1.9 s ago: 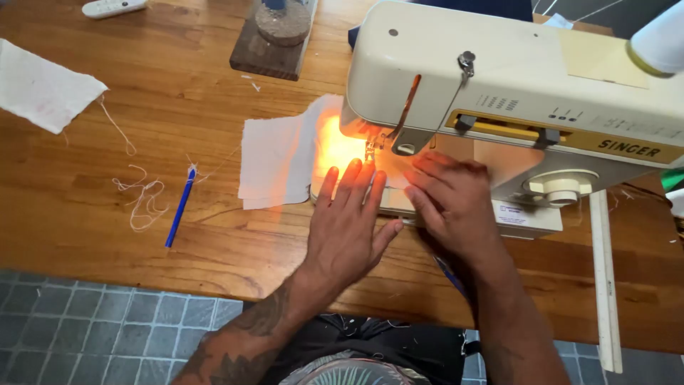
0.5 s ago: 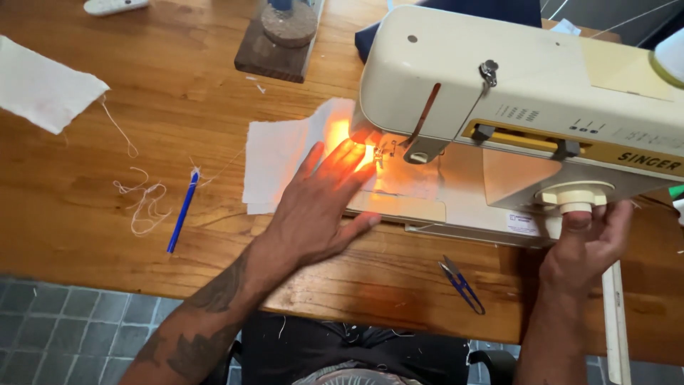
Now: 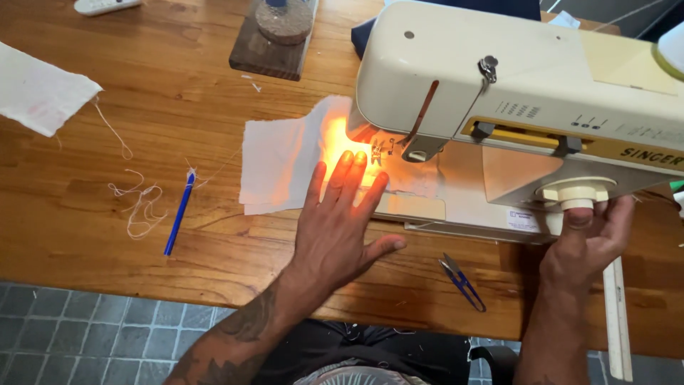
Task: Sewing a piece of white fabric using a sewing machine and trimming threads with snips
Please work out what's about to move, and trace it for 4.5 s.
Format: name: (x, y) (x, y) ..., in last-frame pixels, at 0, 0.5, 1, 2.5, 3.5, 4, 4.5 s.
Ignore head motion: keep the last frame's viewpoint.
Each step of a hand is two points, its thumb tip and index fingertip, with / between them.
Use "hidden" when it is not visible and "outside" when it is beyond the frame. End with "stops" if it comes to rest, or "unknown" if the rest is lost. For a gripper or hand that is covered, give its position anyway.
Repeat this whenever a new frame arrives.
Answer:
white fabric piece: (329, 163) (332, 162) (332, 163) (337, 172) (334, 180) (332, 182) (330, 185)
left hand: (407, 245)/(383, 177) (424, 252)/(390, 174) (421, 255)/(391, 175) (423, 275)/(390, 190) (423, 267)/(391, 184) (422, 276)/(390, 190) (425, 262)/(390, 179)

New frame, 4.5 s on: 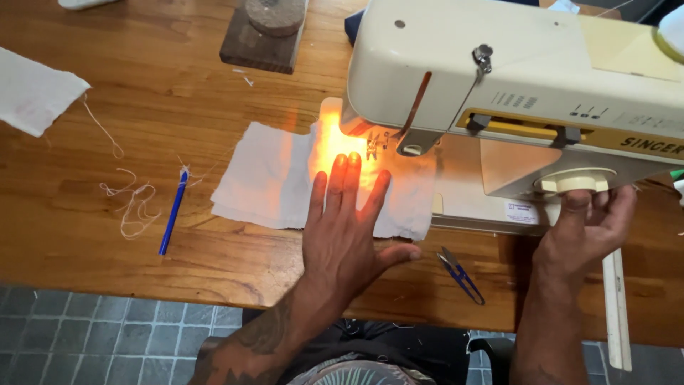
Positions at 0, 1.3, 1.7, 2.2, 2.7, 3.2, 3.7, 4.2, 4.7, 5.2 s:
left hand: (421, 256)/(384, 172) (363, 195)/(363, 159) (378, 198)/(363, 153) (376, 198)/(360, 154) (370, 199)/(356, 154) (368, 198)/(358, 157) (359, 188)/(357, 151) (357, 190)/(354, 151) (355, 184)/(353, 144) (350, 178)/(356, 134)
right hand: (578, 193)/(602, 176) (532, 212)/(548, 199) (477, 109)/(511, 131) (492, 117)/(498, 134) (501, 176)/(499, 177) (450, 181)/(453, 170) (416, 200)/(420, 182) (403, 187)/(405, 160) (409, 182)/(405, 156) (409, 176)/(405, 157)

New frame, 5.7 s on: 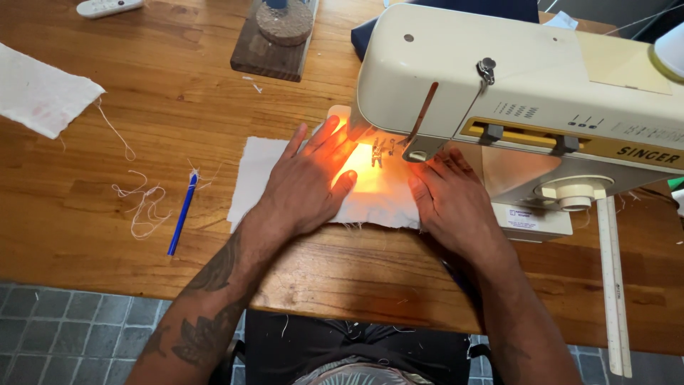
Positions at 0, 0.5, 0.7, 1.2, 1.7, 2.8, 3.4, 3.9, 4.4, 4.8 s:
white fabric piece: (338, 180) (338, 174) (338, 172) (339, 166) (342, 161) (342, 159) (338, 167) (334, 164) (319, 161) (302, 157)
left hand: (353, 175)/(362, 134) (354, 170)/(361, 130) (354, 168)/(360, 130) (354, 182)/(356, 152) (351, 175)/(357, 145) (337, 68)/(390, 99) (329, 121)/(354, 81) (373, 175)/(380, 147) (327, 156)/(342, 138) (269, 148)/(278, 140)
right hand: (411, 179)/(410, 172) (412, 174)/(415, 174) (411, 171)/(417, 175) (416, 179)/(407, 171) (407, 190)/(413, 174) (423, 179)/(424, 170) (665, 221)/outside outside (642, 244)/(656, 229) (447, 272)/(448, 267)

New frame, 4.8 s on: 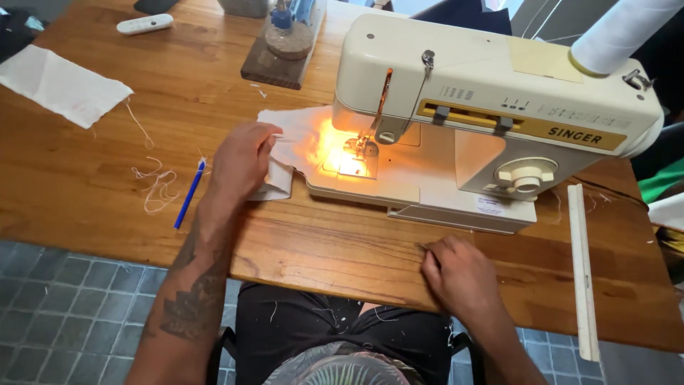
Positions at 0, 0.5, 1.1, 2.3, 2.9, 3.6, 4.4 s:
white fabric piece: (299, 148) (294, 147) (294, 143) (237, 153) (264, 205) (287, 204) (287, 205)
blue thread snips: (433, 257) (353, 173) (353, 161) (349, 169) (345, 175) (367, 193) (363, 192)
left hand: (271, 137)/(279, 132) (272, 136)/(283, 132) (278, 131)/(290, 123) (276, 145)/(302, 141) (295, 174)/(317, 180) (319, 185)/(347, 168) (329, 185)/(358, 167)
right hand: (426, 255)/(428, 252) (350, 180)/(359, 165) (346, 162)/(360, 165) (341, 172)/(351, 156) (337, 177)/(343, 160) (350, 192)/(350, 185) (342, 187)/(344, 186)

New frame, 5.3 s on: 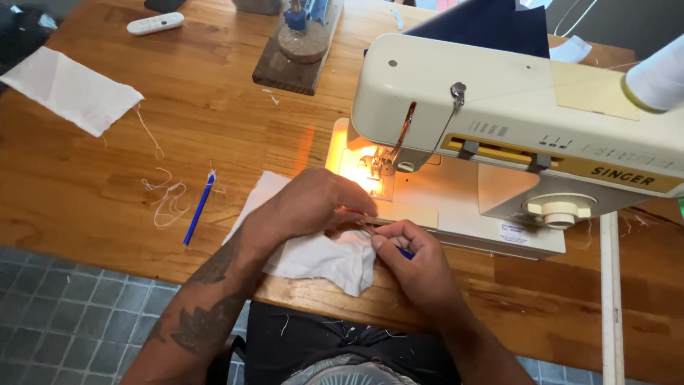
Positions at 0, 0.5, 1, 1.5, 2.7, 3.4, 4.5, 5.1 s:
white fabric piece: (305, 246) (301, 239) (306, 243) (304, 242) (304, 242) (304, 242) (324, 271) (301, 278)
blue thread snips: (393, 244) (406, 257) (397, 258) (413, 279) (411, 277) (419, 279) hidden (448, 291)
left hand: (372, 225)/(368, 221) (362, 217)/(360, 216) (352, 202)/(353, 204) (324, 175)/(324, 174) (354, 185)/(352, 162) (367, 189)/(341, 128) (233, 234)/(217, 224) (344, 303)/(354, 261)
right hand: (375, 240)/(375, 239) (389, 259)/(395, 246) (380, 259)/(391, 240) (405, 280)/(412, 262) (403, 281)/(409, 262) (407, 281)/(416, 263) (436, 276)/(449, 276) (358, 320)/(370, 287)

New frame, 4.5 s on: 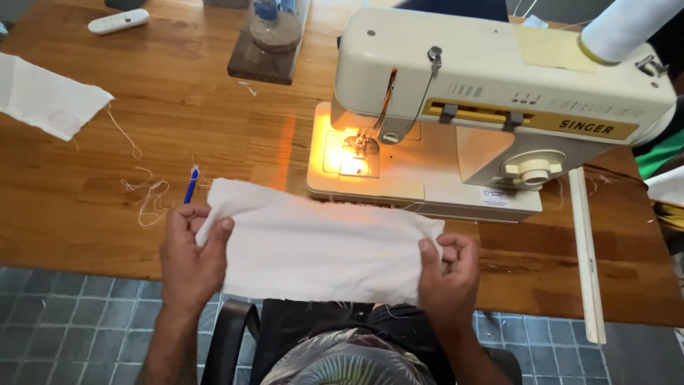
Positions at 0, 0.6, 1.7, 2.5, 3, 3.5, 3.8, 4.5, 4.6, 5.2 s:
white fabric piece: (321, 246) (299, 255) (310, 266) (311, 290) (315, 284) (314, 274) (316, 280) (319, 278) (318, 277) (325, 276)
blue thread snips: hidden (439, 256) (439, 256) (428, 249) (422, 244) (423, 239) (385, 245) (381, 252) (376, 249) (411, 249)
left hand: (225, 222)/(207, 215) (342, 279)/(347, 239) (359, 255)/(354, 243) (377, 269)/(383, 240) (364, 245)/(367, 243) (361, 237)/(353, 238) (350, 240)/(346, 237) (355, 231)/(357, 229) (355, 232)/(357, 232) (323, 213)/(321, 209)
right hand: (427, 244)/(439, 243) (356, 293)/(365, 262) (370, 271)/(388, 227) (379, 251)/(381, 239) (412, 234)/(414, 233) (426, 252)/(418, 254) (394, 250)/(392, 255) (378, 256)/(382, 243) (374, 254)/(379, 242) (407, 255)/(416, 242)

